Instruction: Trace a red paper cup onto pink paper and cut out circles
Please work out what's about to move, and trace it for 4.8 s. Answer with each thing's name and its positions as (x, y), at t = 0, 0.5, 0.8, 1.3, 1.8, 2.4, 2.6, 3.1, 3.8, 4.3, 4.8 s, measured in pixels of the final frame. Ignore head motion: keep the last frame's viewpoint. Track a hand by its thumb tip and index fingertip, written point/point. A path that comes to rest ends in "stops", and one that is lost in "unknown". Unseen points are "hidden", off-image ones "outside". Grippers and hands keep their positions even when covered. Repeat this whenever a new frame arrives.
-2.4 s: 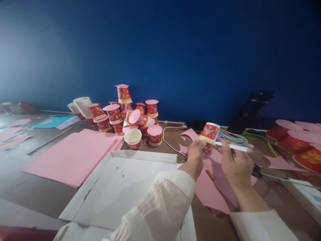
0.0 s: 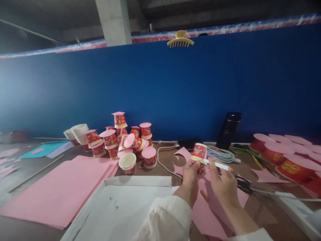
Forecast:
red paper cup: (199, 153) (197, 152) (197, 152) (197, 151) (197, 151) (197, 151) (195, 149) (210, 154) (220, 160) (231, 166) (241, 171)
white marker with orange end: (218, 165) (218, 165) (217, 166) (217, 164) (218, 165) (218, 165) (223, 167) (231, 164) hidden hidden hidden
left hand: (202, 159)/(200, 161) (201, 159)/(199, 162) (200, 158)/(198, 161) (200, 158)/(198, 162) (198, 158)/(197, 160) (199, 157)/(197, 161) (201, 157)/(199, 161) (213, 166)/(213, 168) (225, 179)/(227, 175) (240, 191)/(239, 181) (243, 196)/(247, 186)
right hand: (210, 163)/(207, 159) (210, 164)/(208, 159) (209, 164)/(206, 160) (209, 164)/(208, 160) (209, 164)/(208, 159) (210, 163)/(208, 160) (215, 160)/(215, 156) (221, 155)/(218, 154) (230, 154)/(218, 157) (242, 159)/(221, 154) (240, 164)/(225, 158)

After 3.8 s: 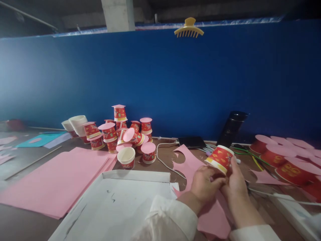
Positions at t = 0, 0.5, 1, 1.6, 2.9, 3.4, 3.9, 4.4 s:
red paper cup: (221, 159) (231, 166) (241, 172) (229, 161) (206, 154) (212, 154) (193, 143) (186, 160)
white marker with orange end: hidden hidden hidden hidden hidden hidden (226, 165) (212, 169)
left hand: (225, 179)/(227, 174) (239, 191)/(239, 181) (242, 196)/(246, 187) (238, 189)/(232, 176) unknown
right hand: (231, 154)/(218, 156) (244, 159)/(222, 153) (241, 164)/(225, 157) (242, 157)/(222, 153) (215, 155)/(216, 155) (217, 156)/(217, 154) (215, 157)/(216, 155) (203, 166)/(202, 164)

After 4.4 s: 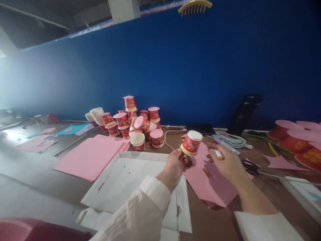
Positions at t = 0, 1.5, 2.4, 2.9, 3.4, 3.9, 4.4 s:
red paper cup: (192, 143) (207, 159) (219, 157) (227, 156) (225, 157) (211, 163) (207, 166)
white marker with orange end: (217, 152) (249, 156) (247, 155) (246, 155) (246, 158) (229, 162) (220, 160)
pink paper sheet with cutouts: (209, 177) (209, 177) (211, 174) (212, 172) (205, 160) (200, 155) (201, 152)
left hand: (182, 147)/(182, 150) (193, 158)/(193, 161) (212, 209)/(214, 214) (206, 196)/(202, 194) (224, 196)/(216, 179) (188, 172)/(190, 175) (189, 172)/(189, 171)
right hand: (208, 149)/(208, 147) (237, 152)/(236, 144) unknown

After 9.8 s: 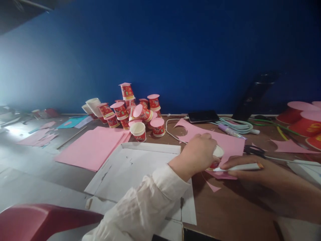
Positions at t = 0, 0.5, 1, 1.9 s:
white marker with orange end: hidden hidden (232, 179) (220, 188)

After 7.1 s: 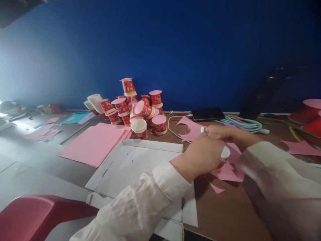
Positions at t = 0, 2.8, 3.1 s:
red paper cup: (223, 156) (173, 126) (174, 127)
white marker with orange end: (204, 130) hidden (254, 136)
left hand: (224, 158)/(219, 153) (172, 125)/(169, 110) (174, 127)/(170, 113)

